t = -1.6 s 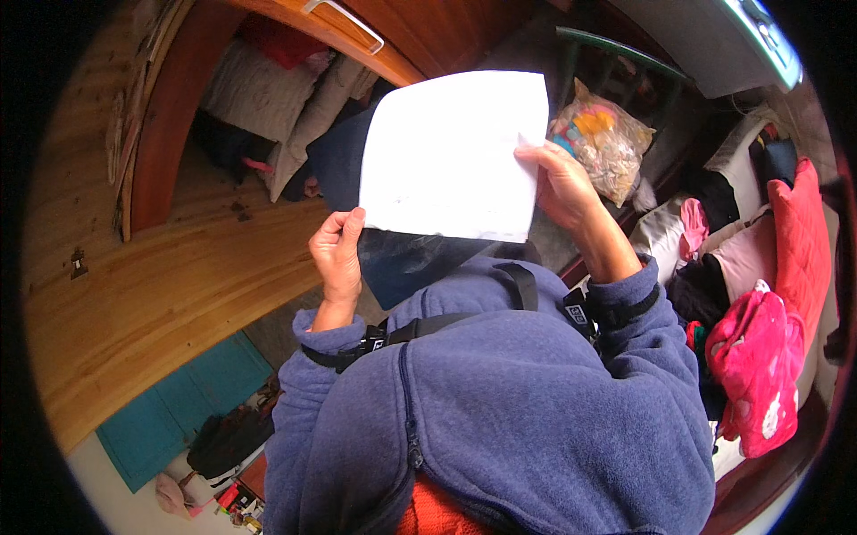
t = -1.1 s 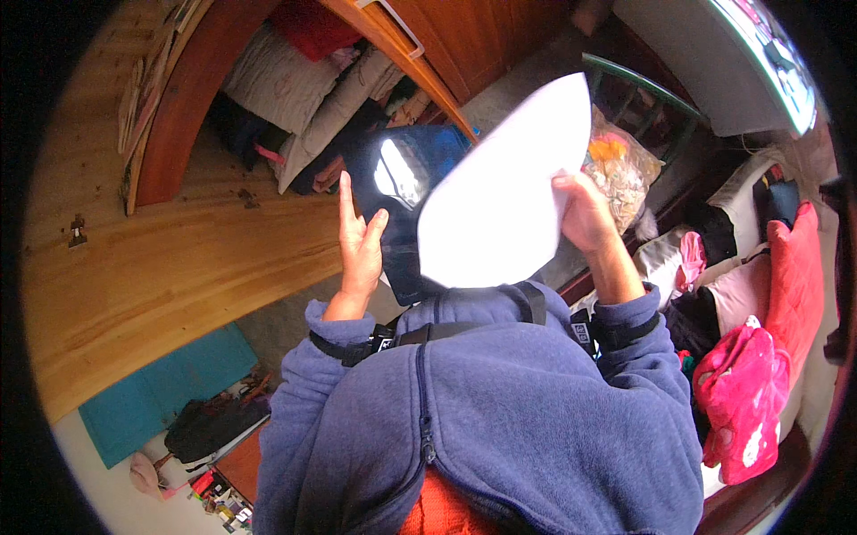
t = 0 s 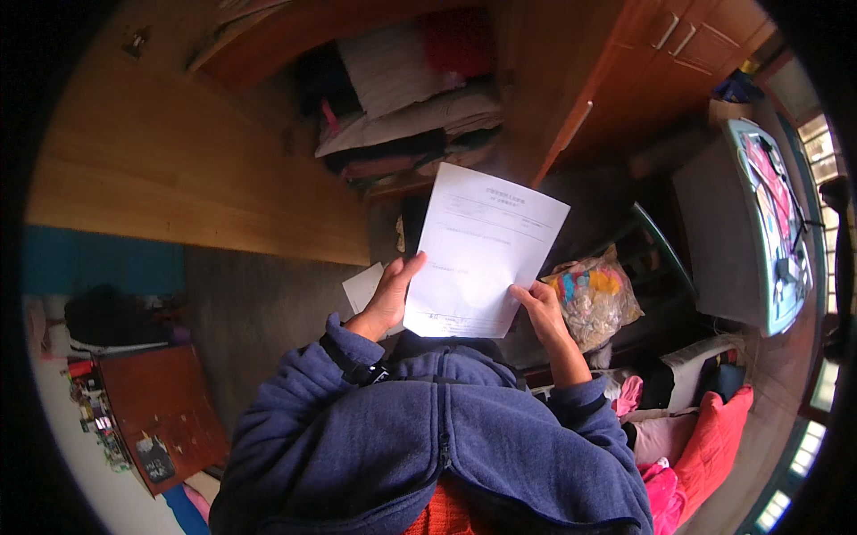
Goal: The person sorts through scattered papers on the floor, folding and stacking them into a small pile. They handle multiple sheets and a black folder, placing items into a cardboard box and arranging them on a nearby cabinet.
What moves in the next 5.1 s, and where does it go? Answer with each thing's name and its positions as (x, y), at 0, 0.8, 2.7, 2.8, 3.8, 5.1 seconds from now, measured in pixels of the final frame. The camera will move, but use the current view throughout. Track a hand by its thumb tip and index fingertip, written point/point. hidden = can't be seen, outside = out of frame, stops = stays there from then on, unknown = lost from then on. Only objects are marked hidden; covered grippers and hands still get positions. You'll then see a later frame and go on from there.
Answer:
stack of white papers with black film sheet: (479, 254) (422, 315) (422, 315) (423, 313) (423, 298) (418, 293)
left hand: (423, 254)/(440, 252) (398, 324)/(402, 318) (414, 324)/(417, 331) (414, 323)/(418, 329) (414, 310)/(416, 313) (394, 291)/(399, 297)
right hand: (511, 289)/(506, 286) (453, 304)/(451, 300) (421, 256)/(424, 258) (419, 259)/(421, 261) (404, 272)/(406, 273) (398, 271)/(405, 276)

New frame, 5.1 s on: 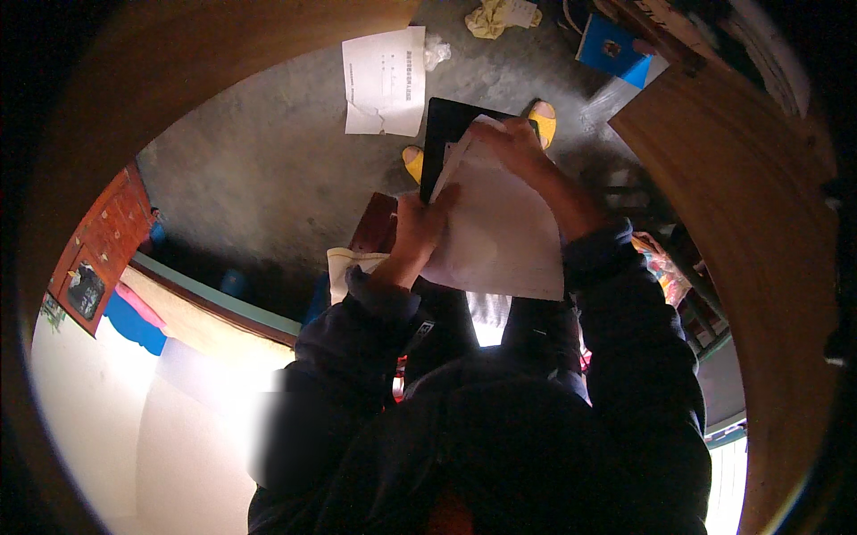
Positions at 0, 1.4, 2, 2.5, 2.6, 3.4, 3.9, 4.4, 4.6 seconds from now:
stack of white papers with black film sheet: (491, 207) (503, 215) (486, 195) (467, 197) (468, 198) (460, 181) (458, 183) (453, 173) (449, 166)
left hand: (454, 187)/(454, 187) (466, 191)/(473, 207) (444, 189)/(452, 210) (424, 183)/(426, 205) (429, 182)/(429, 202) (429, 185)/(431, 197) (427, 179)/(432, 190) (437, 189)/(440, 177) (437, 183)/(440, 176)
right hand: (474, 130)/(476, 136) (498, 115)/(506, 117) (613, 78)/(605, 79) (529, 124)/(515, 108) (486, 152)/(475, 138) (533, 110)/(538, 114) (502, 114)/(503, 121) (429, 209)/(431, 186) (436, 203)/(436, 188)

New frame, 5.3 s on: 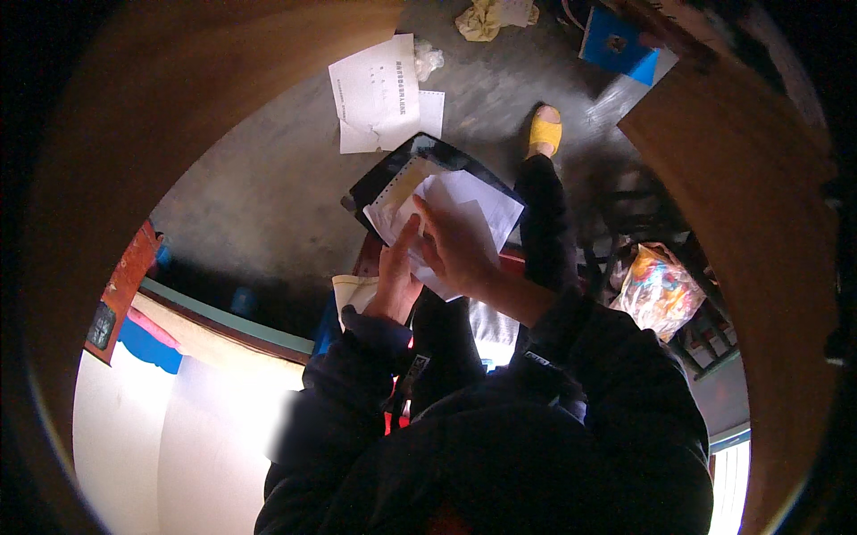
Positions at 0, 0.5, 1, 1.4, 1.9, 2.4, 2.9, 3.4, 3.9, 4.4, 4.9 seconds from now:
stack of white papers with black film sheet: (435, 203) (410, 215) (413, 234) (397, 238) (409, 233) (537, 67) (549, 96) stops
large printed paper envelope: (376, 95) (376, 95) (376, 95) (376, 95) (376, 95) (376, 95) (433, 115) (427, 189) (434, 357) (453, 439) (522, 450)
left hand: (414, 219)/(416, 209) (409, 234)/(404, 221) (416, 250)/(415, 246) (417, 244)/(415, 239) (425, 255)/(418, 238) (485, 280)/(485, 263) (482, 281)/(487, 269) (462, 271)/(465, 261) (465, 358)/(440, 342) (461, 429)/(452, 416) (493, 430)/(506, 425)
right hand: (426, 240)/(418, 200) (408, 254)/(411, 203) (449, 200)/(463, 172) (436, 238)/(444, 208) (468, 211)/(476, 196) (590, 92)/(595, 70) (479, 122)/(489, 114) (471, 177)/(476, 169) (487, 339)/(490, 322) (511, 427)/(506, 406) (569, 442)/(561, 428)

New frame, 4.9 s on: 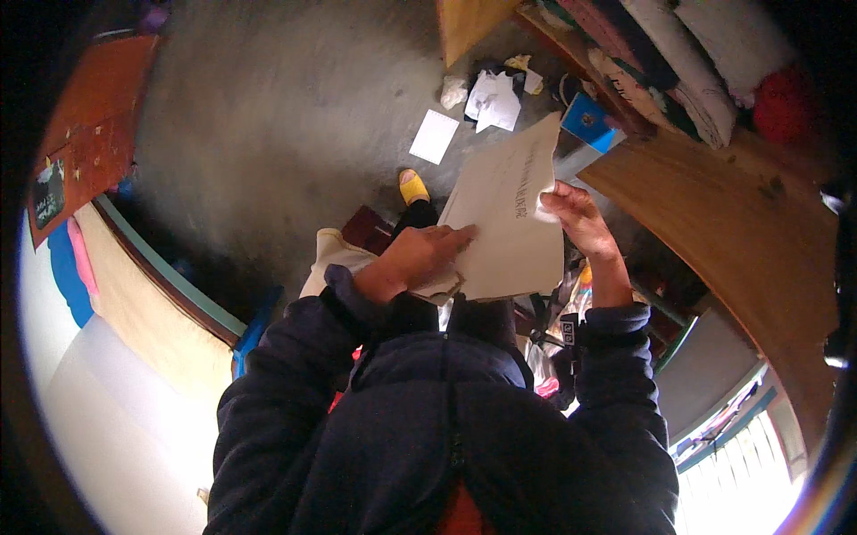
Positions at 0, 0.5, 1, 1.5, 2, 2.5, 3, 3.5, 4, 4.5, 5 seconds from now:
large printed paper envelope: (501, 221) (467, 200) (455, 183) (437, 184) (478, 172) (476, 186) (463, 181) (426, 164) (443, 155) (419, 155) (476, 182)
left hand: (455, 261)/(473, 232) (484, 192)/(514, 196) (483, 184)/(512, 190) (484, 192)/(497, 180) (477, 189)/(479, 182) (468, 176)/(454, 170) (458, 167)/(461, 164) (452, 149)/(457, 151) (465, 169)/(459, 164) (491, 202)/(494, 193) (496, 215)/(494, 205)
right hand: (545, 199)/(532, 190) (548, 226)/(533, 198) (525, 214)/(531, 187) (511, 210)/(519, 172) (535, 203)/(533, 194) (557, 196)/(547, 199) (538, 191)/(530, 187) (559, 201)/(544, 205) (504, 179)/(486, 176) (494, 181)/(489, 170) (477, 202)/(480, 185)

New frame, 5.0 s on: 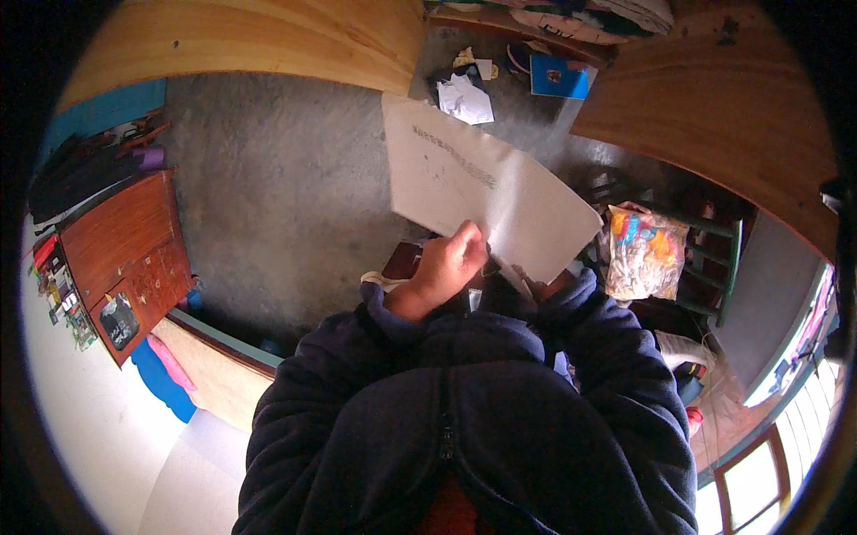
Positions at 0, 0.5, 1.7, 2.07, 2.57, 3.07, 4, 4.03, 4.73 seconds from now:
large printed paper envelope: (482, 194) (486, 217) (470, 216) (404, 199) (385, 219) (397, 211) (412, 183) (414, 181) (422, 161)
white booklet with blue stripe: hidden hidden hidden (469, 179) (467, 128) (466, 112) (560, 67) (569, 60) (631, 31)
left hand: (482, 247)/(476, 240) (487, 251)/(481, 249) (418, 209)/(429, 218) (381, 208)/(382, 211) (361, 220)/(361, 219) (375, 220)/(376, 219) (387, 196)/(389, 200) (388, 195)/(389, 199) (394, 169)/(394, 171)
right hand: (466, 238)/(468, 217) (467, 260)/(467, 238) (476, 223)/(476, 205) (510, 195)/(502, 188) (523, 187)/(503, 164) (516, 168)/(503, 150) (586, 105)/(584, 87) (596, 101)/(594, 82) (658, 76)/(641, 38)

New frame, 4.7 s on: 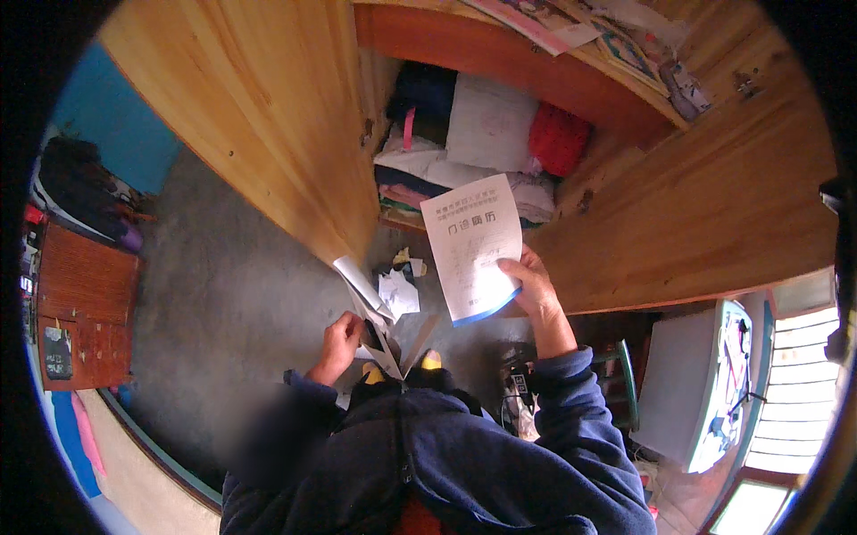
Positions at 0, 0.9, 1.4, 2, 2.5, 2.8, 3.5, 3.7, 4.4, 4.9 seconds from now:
large printed paper envelope: (378, 321) (346, 310) (356, 314) (376, 322) (383, 308) (435, 291) (471, 274) (456, 299) (449, 303) (447, 307)
white booklet with blue stripe: (474, 249) (566, 6) (531, 29) hidden hidden hidden hidden hidden hidden hidden
left hand: (360, 323)/(359, 325) (352, 332)/(356, 321) (366, 328)/(368, 316) (375, 326)/(374, 309) (350, 322)/(350, 320) (313, 315)/(312, 313) (419, 393)/(421, 386) (422, 330)/(411, 324) (403, 316)/(402, 270) (360, 298)/(360, 281)
right hand: (501, 262)/(495, 244) outside (449, 184)/(440, 173) (396, 340)/(406, 281) (417, 322)/(423, 314) (477, 309)/(471, 309) (507, 300)/(484, 292) (496, 303)/(464, 297) (482, 313)/(468, 313) (499, 308)/(484, 312)

